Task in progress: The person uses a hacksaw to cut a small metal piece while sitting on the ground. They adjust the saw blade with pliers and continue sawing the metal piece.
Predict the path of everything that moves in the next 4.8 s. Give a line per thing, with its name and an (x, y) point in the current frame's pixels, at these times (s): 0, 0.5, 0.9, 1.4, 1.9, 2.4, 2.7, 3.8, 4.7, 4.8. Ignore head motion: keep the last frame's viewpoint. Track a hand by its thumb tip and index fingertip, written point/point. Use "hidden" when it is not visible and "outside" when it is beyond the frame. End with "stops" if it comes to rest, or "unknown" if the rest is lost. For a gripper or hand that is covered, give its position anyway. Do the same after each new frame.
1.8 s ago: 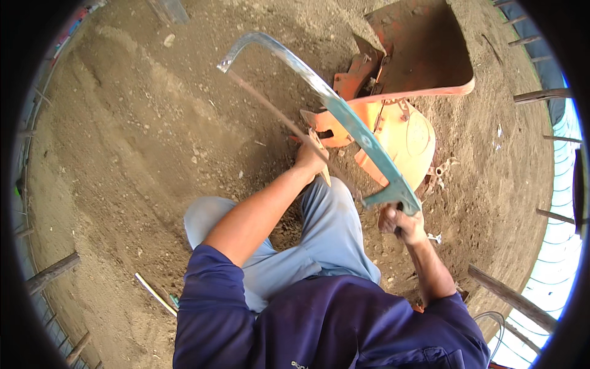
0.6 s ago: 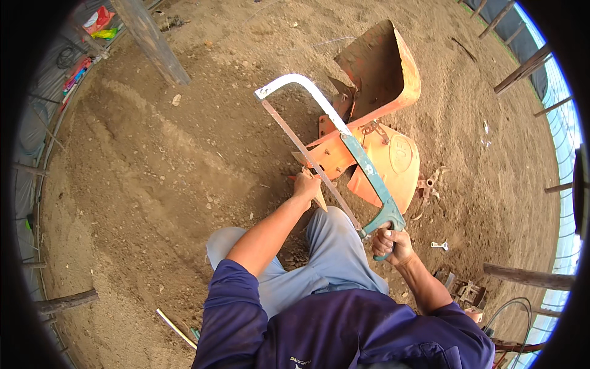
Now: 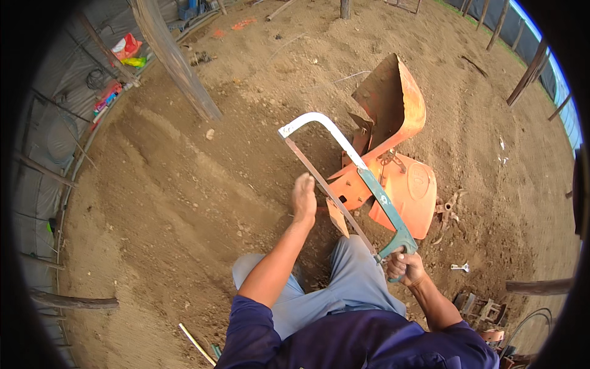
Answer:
teal and silver hacksaw frame: (377, 190) (384, 165) (401, 130) (362, 151) (301, 202) (344, 174) (373, 144) (368, 145) (407, 123) (407, 124)
rusty hacksaw blade: (332, 196) (327, 164) (342, 119) (324, 131) (300, 162) (305, 168) (305, 139) (304, 139) (355, 109) (357, 108)
left hand: (309, 178)/(307, 176) (302, 179)/(321, 177) (373, 235)/(366, 234) (375, 224)/(359, 235) (360, 228)/(349, 239) (365, 248)/(361, 259) (376, 261)/(362, 268) (371, 259)/(356, 264) (371, 222)/(370, 212) (373, 221)/(365, 209)
right hand: (401, 254)/(406, 264) (403, 245)/(399, 248) (405, 225)/(399, 225) (383, 238)/(376, 230) (352, 265)/(364, 241) (393, 268)/(374, 264) (412, 233)/(395, 269) (403, 223)/(393, 258) (419, 215)/(395, 244) (419, 219)/(389, 234)

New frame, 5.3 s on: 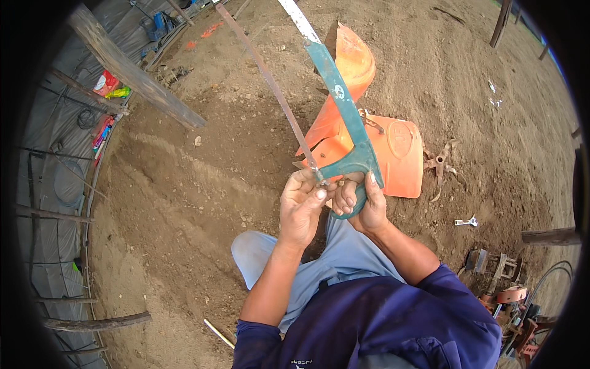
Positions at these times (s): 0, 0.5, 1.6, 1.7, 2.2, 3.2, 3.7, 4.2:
teal and silver hacksaw frame: (335, 83) (328, 90) (330, 91) (330, 92) (324, 101) (327, 125) (331, 127) (332, 134)
rusty hacksaw blade: (272, 85) (268, 87) (269, 93) (269, 95) (264, 104) (246, 147) (238, 140) (230, 134)
left hand: (320, 191)/(317, 172) (323, 188)/(313, 178) (331, 194)/(324, 178) (330, 192)/(320, 176) (311, 177)/(310, 170) (222, 117)/(230, 109) (222, 125)/(222, 119) (242, 163)/(235, 151)
right hand: (374, 170)/(356, 205) (368, 183)/(342, 187) (372, 175)/(350, 202) (372, 174)/(349, 200) (371, 176)/(356, 209) (378, 186)/(365, 214) (382, 189)/(370, 215) (382, 189)/(371, 216)

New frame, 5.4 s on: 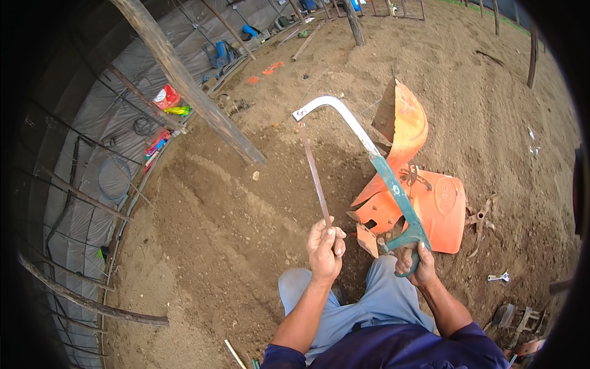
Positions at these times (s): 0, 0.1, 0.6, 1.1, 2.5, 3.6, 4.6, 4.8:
teal and silver hacksaw frame: (392, 182) (392, 183) (391, 185) (386, 190) (378, 183) (374, 185) (368, 183) (371, 178)
rusty hacksaw blade: (317, 183) (317, 182) (320, 185) (318, 184) (339, 195) (330, 190) (322, 187) (325, 186)
left hand: (328, 230)/(330, 218) (329, 229)/(330, 218) (333, 230)/(334, 220) (334, 228)/(334, 223) (361, 225)/(367, 231) (360, 228)/(364, 234) (363, 234)/(364, 229) (365, 236)/(366, 224)
right hand: (425, 239)/(411, 265) (425, 240)/(411, 265) (425, 242)/(410, 266) (422, 246)/(406, 270) (413, 246)/(394, 253) (409, 251)/(394, 268) (412, 250)/(391, 254) (414, 248)/(392, 246)

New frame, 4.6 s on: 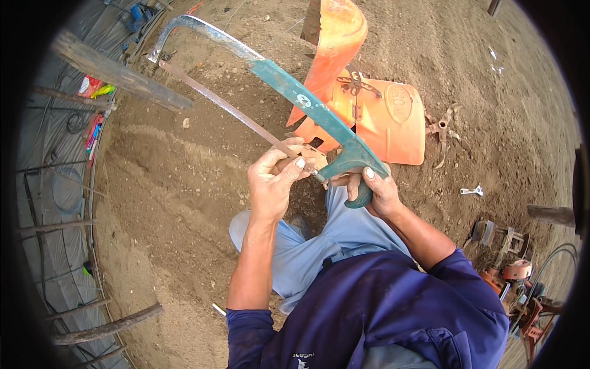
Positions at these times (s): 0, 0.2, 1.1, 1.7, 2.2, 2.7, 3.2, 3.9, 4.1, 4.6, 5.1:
teal and silver hacksaw frame: (294, 93) (296, 87) (296, 69) (305, 57) (307, 66) (287, 81) (278, 70) (259, 88) (275, 75) (268, 85) (279, 103)
rusty hacksaw blade: (235, 113) (238, 110) (226, 85) (234, 83) (245, 78) (243, 102) (230, 93) (238, 107) (226, 91) (215, 109) (212, 125)
left hand: (300, 158)/(300, 152) (303, 160)/(302, 144) (334, 173)/(331, 161) (318, 182)/(333, 169) (330, 173)/(330, 187) (319, 167)/(325, 186) (311, 162)/(315, 175) (305, 150)/(310, 163) (308, 166)/(310, 182) (308, 167)/(311, 190) (295, 165)/(290, 184)
right hand: (368, 169)/(342, 177) (370, 166)/(341, 167) (365, 165)/(344, 173) (377, 149)/(357, 186) (356, 158)/(349, 170) (336, 172)/(330, 171) (329, 154)/(329, 158) (314, 160)/(309, 158) (326, 151)/(328, 157) (321, 165)/(320, 171) (334, 176)/(332, 174)

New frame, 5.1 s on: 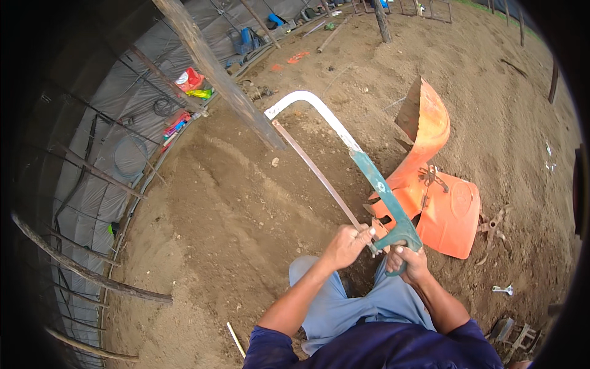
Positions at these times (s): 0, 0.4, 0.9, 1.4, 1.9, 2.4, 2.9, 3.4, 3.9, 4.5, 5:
teal and silver hacksaw frame: (375, 179) (379, 186) (377, 208) (368, 218) (361, 210) (347, 203) (342, 194) (341, 189) (339, 187) (342, 183) (348, 180)
rusty hacksaw blade: (321, 177) (329, 184) (340, 176) (357, 200) (340, 214) (312, 222) (299, 211) (301, 206) (297, 197) (306, 185) (313, 180)
left hand: (374, 230)/(363, 244) (382, 244)/(373, 256) (366, 196)/(358, 202) (339, 160)/(333, 172) (306, 155)/(306, 163) (256, 167)/(259, 177) (296, 206)/(317, 215) (346, 242)/(344, 256) (357, 267)/(369, 259) (357, 264)/(362, 263) (355, 245)/(351, 263)
right hand: (398, 247)/(397, 246) (401, 252)/(399, 259) (399, 260)/(396, 269) (392, 274)/(386, 276) (392, 265)/(394, 275) (389, 258)/(381, 257) (383, 257)/(376, 255) (382, 253)/(375, 250) (381, 252)/(374, 258) (369, 254)/(370, 258) (369, 244)/(364, 243)

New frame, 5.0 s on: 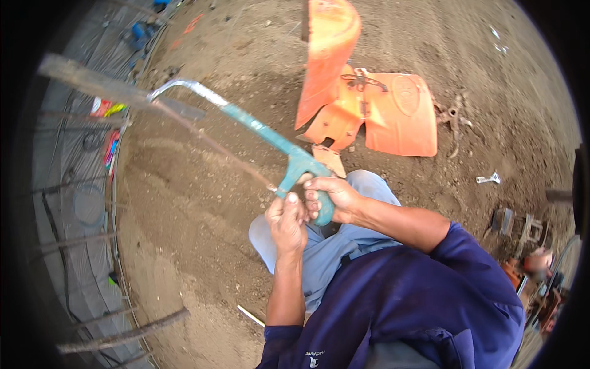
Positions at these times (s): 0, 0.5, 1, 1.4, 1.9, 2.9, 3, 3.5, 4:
teal and silver hacksaw frame: (253, 124) (248, 117) (254, 150) (245, 180) (255, 166) (168, 121) (168, 109) (173, 127) (168, 95)
rusty hacksaw blade: (214, 144) (209, 143) (232, 180) (238, 212) (248, 210) (152, 171) (150, 159) (162, 174) (154, 147)
green-handled pliers: hidden hidden (267, 326) (267, 326) (287, 322) (245, 218) (255, 208) (258, 213) (268, 203)
left hand: (289, 193)/(296, 213) (290, 193)/(302, 200) (303, 205)/(314, 193) (267, 302)/(268, 302) (279, 319)/(285, 321) (286, 254)/(277, 252) (297, 248)/(288, 245) (300, 253)/(298, 245) (300, 243)/(296, 208)
right hand: (308, 183)/(302, 184) (308, 186)/(303, 181) (318, 193)/(318, 192) (307, 205)/(320, 209) (306, 202)/(322, 209) (258, 160)/(253, 164) (263, 151)/(257, 154) (261, 161)/(263, 165) (265, 145)/(261, 147)

